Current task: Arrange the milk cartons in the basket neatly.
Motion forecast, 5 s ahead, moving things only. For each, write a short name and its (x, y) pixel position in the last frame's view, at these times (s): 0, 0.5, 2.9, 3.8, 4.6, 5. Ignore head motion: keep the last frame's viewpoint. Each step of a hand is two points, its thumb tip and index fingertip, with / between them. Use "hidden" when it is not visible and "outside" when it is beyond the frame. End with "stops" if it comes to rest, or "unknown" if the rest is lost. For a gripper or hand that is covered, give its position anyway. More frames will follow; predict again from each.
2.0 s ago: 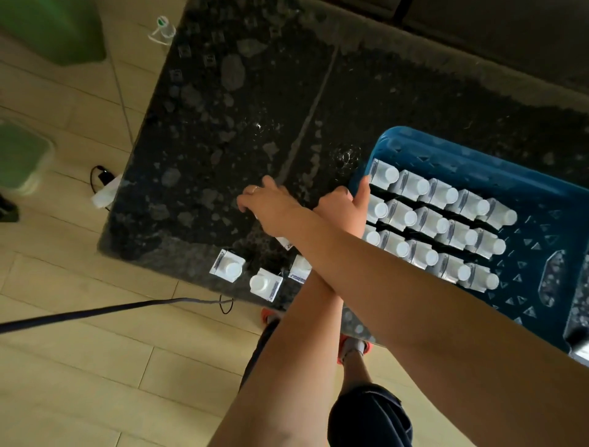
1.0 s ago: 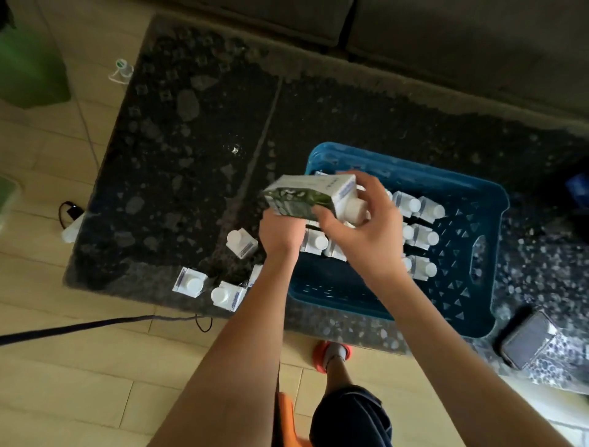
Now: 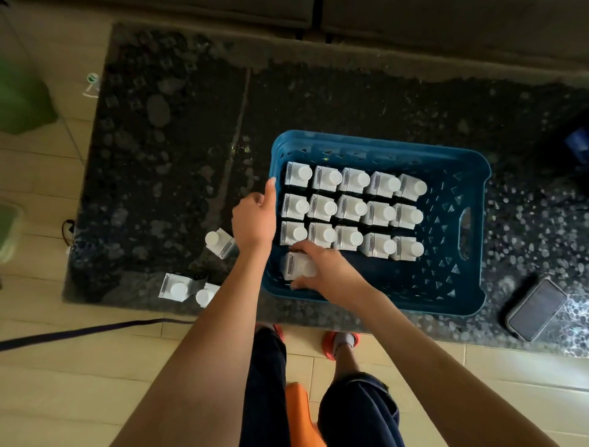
white and green milk carton: (299, 266) (286, 263) hidden (290, 263) stops
white and green milk carton: (220, 243) (220, 243) (221, 249) (262, 188) (335, 273) (322, 268)
right hand: (291, 285)/(290, 247) (290, 268)/(283, 251) (207, 243)/(205, 235) (274, 207)/(271, 176) (327, 277)/(338, 256) (314, 263)/(331, 251)

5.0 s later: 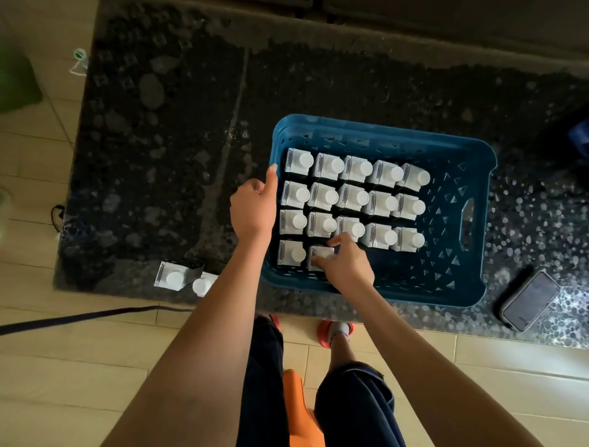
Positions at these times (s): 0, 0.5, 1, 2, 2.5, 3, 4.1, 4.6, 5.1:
white and green milk carton: hidden hidden hidden (219, 233) (387, 222) (396, 259) (347, 260) stops
left hand: (270, 166)/(264, 201) (271, 166)/(265, 201) (272, 165)/(265, 203) (180, 222)/(191, 220) (353, 229)/(354, 195) (406, 278)/(399, 241) (325, 253)/(329, 240) (173, 257)/(173, 227) (190, 275)/(175, 258)
right hand: (314, 253)/(331, 241) (312, 249)/(331, 245) (310, 251)/(308, 242) (213, 243)/(214, 209) (386, 228)/(398, 200) (393, 265)/(391, 240) (344, 261)/(355, 249) (258, 260)/(244, 246) (208, 285)/(204, 258)

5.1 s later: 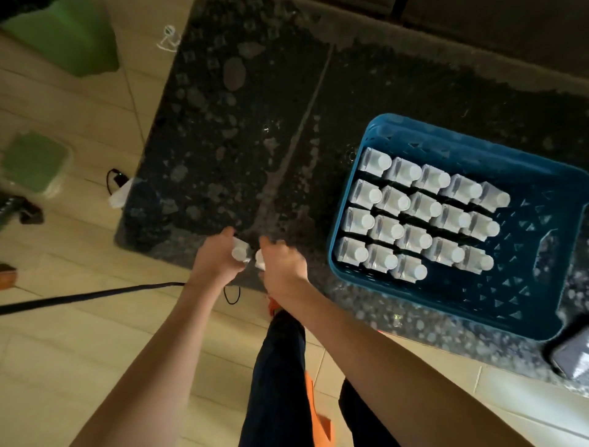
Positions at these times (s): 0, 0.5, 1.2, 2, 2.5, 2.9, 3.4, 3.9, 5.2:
white and green milk carton: (262, 259) (287, 210) (404, 160) (473, 285) (435, 278) (435, 278) (443, 280) stops
white and green milk carton: (238, 250) (264, 205) (252, 208) (252, 208) (252, 208) (252, 208) (256, 208) (260, 209) (537, 298)
left hand: (247, 255)/(235, 236) (274, 214)/(267, 173) (398, 183)/(402, 132) (365, 145)/(341, 162) (364, 145)/(342, 165) (365, 145)/(343, 166) (293, 186)/(284, 168) (266, 219)/(250, 204) (347, 185)/(346, 144)
right hand: (266, 267)/(265, 241) (270, 212)/(298, 203) (413, 143)/(429, 154) (484, 280)/(502, 287) (434, 269)/(449, 278) (434, 270)/(448, 277) (378, 204)/(377, 213) (277, 214)/(274, 193) (555, 298)/(558, 282)

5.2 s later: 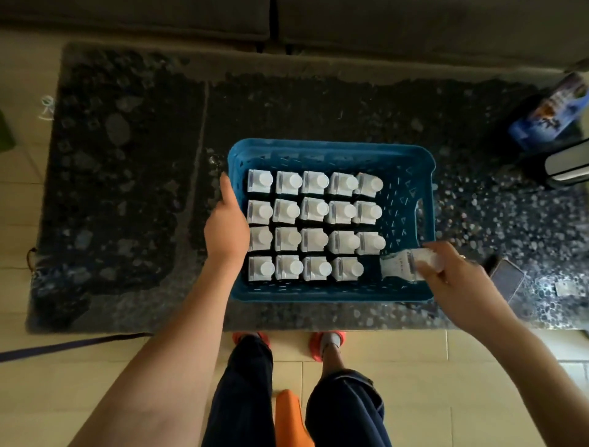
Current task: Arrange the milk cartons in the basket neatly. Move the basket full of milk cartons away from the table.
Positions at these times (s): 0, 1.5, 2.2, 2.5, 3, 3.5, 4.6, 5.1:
white and green milk carton: (260, 268) (260, 268) (260, 268) (262, 268) (265, 269) (323, 263) outside outside
white and green milk carton: (289, 267) (289, 267) (289, 267) (289, 267) (291, 267) (349, 272) outside outside
white and green milk carton: (318, 268) (318, 268) (318, 268) (317, 268) (319, 268) (378, 284) outside outside
white and green milk carton: (348, 269) (348, 269) (348, 269) (348, 268) (350, 269) (413, 298) outside outside
white and green milk carton: (410, 265) (374, 270) (374, 270) (377, 270) (378, 271) (445, 314) outside outside
blue plastic basket: (331, 220) (331, 220) (328, 222) (328, 222) (333, 224) (423, 243) outside outside
left hand: (233, 209)/(219, 174) (232, 207)/(218, 175) (233, 202)/(220, 178) (237, 197)/(231, 207) (235, 180)/(237, 208) (328, 151)/(316, 175) outside outside
right hand: (417, 261)/(421, 246) (365, 231)/(375, 224) (411, 219)/(428, 206) (411, 217)/(422, 221) (425, 189)/(417, 220) (529, 242)/(514, 271) outside outside

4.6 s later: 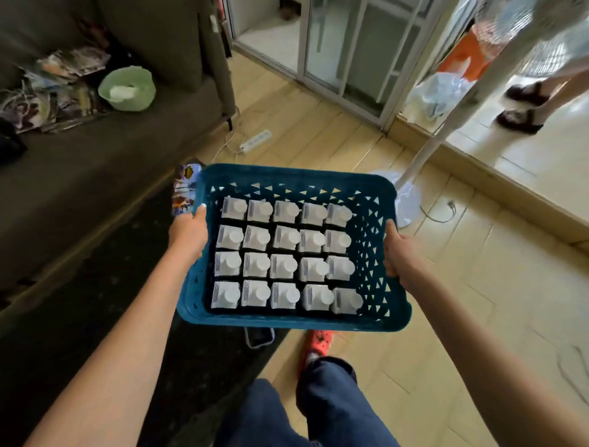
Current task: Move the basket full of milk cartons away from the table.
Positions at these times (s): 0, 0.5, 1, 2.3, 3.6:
white and green milk carton: (225, 295) (271, 217) (286, 193) (293, 216) (277, 229)
white and green milk carton: (255, 293) (294, 221) (304, 199) (303, 221) (286, 235)
white and green milk carton: (284, 296) (316, 232) (320, 213) (311, 232) (293, 244)
white and green milk carton: (318, 298) (343, 237) (341, 221) (324, 239) (304, 250)
white and green milk carton: (347, 300) (368, 244) (359, 229) (335, 246) (313, 256)
blue plastic basket: (295, 247) (329, 195) (333, 190) (324, 218) (306, 231)
left hand: (201, 205)/(206, 226) (255, 144)/(255, 164) (285, 136)/(283, 153) (300, 181)/(297, 189) (278, 208)/(278, 211)
right hand: (386, 219)/(387, 245) (415, 174)/(413, 194) (404, 181)/(398, 196) (368, 224)/(360, 232) (342, 239)/(334, 244)

